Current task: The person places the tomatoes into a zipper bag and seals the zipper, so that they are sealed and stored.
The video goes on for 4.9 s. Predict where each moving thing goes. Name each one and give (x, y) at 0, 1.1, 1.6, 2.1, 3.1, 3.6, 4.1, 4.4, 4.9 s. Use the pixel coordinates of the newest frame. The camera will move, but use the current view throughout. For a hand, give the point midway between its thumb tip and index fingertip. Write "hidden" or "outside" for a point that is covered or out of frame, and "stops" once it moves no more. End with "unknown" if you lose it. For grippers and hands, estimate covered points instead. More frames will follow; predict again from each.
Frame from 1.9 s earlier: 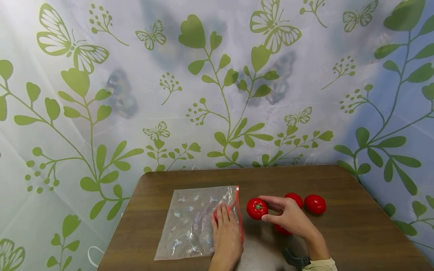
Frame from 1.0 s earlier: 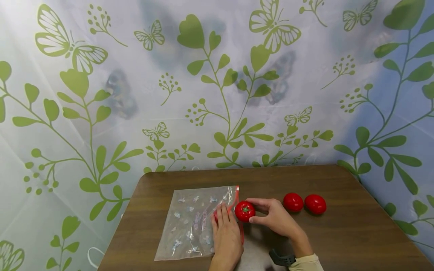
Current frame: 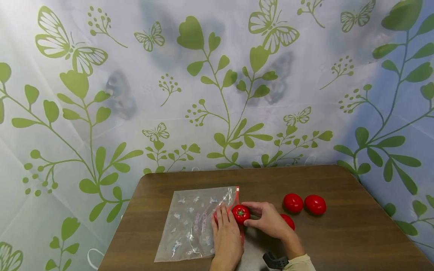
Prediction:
right hand: (245, 213) (241, 217) (235, 219) (236, 220) (241, 218) (257, 213) (271, 213) (280, 213) (290, 216)

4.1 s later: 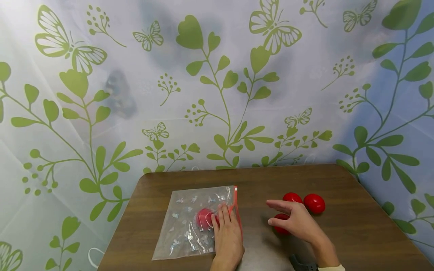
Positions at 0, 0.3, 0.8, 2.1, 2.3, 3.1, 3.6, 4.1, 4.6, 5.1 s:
right hand: (271, 213) (279, 213) (289, 216) (297, 223) (296, 224) (292, 225) (291, 224) (289, 225) (286, 223) (282, 219)

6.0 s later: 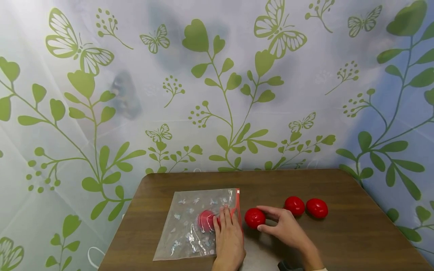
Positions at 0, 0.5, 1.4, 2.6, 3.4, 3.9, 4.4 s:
red tomato: (255, 218) (246, 221) (243, 219) hidden hidden hidden hidden
right hand: (260, 218) (251, 220) (247, 218) (237, 222) (236, 224) (237, 224) (259, 219)

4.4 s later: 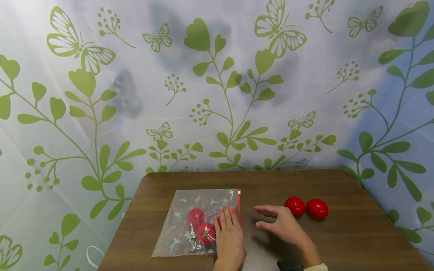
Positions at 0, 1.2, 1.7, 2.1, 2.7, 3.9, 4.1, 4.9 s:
red tomato: (317, 209) (317, 209) (317, 209) (317, 209) (317, 209) (317, 208) (318, 208) (326, 214)
right hand: (259, 218) (333, 221) (348, 218) (345, 215) (333, 210) (325, 208) (325, 209) (335, 214)

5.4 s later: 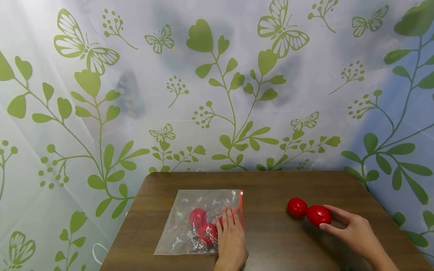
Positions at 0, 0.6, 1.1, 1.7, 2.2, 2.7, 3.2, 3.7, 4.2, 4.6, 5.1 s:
red tomato: (319, 216) (298, 216) (277, 214) (254, 213) (244, 213) (240, 211) (236, 211) (234, 212) (225, 213) (220, 215) (220, 215)
right hand: (325, 217) (305, 218) (283, 214) (260, 213) (247, 213) (243, 212) (241, 211) (240, 212) (234, 214) (233, 216) (249, 213)

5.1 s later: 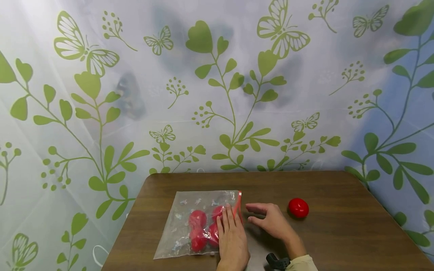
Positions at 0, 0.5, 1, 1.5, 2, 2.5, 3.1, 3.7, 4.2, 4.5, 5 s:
right hand: (250, 214) (269, 212) (286, 211) (308, 210) (322, 211) (320, 211) (311, 210) (305, 209) (303, 209) (303, 209) (298, 213)

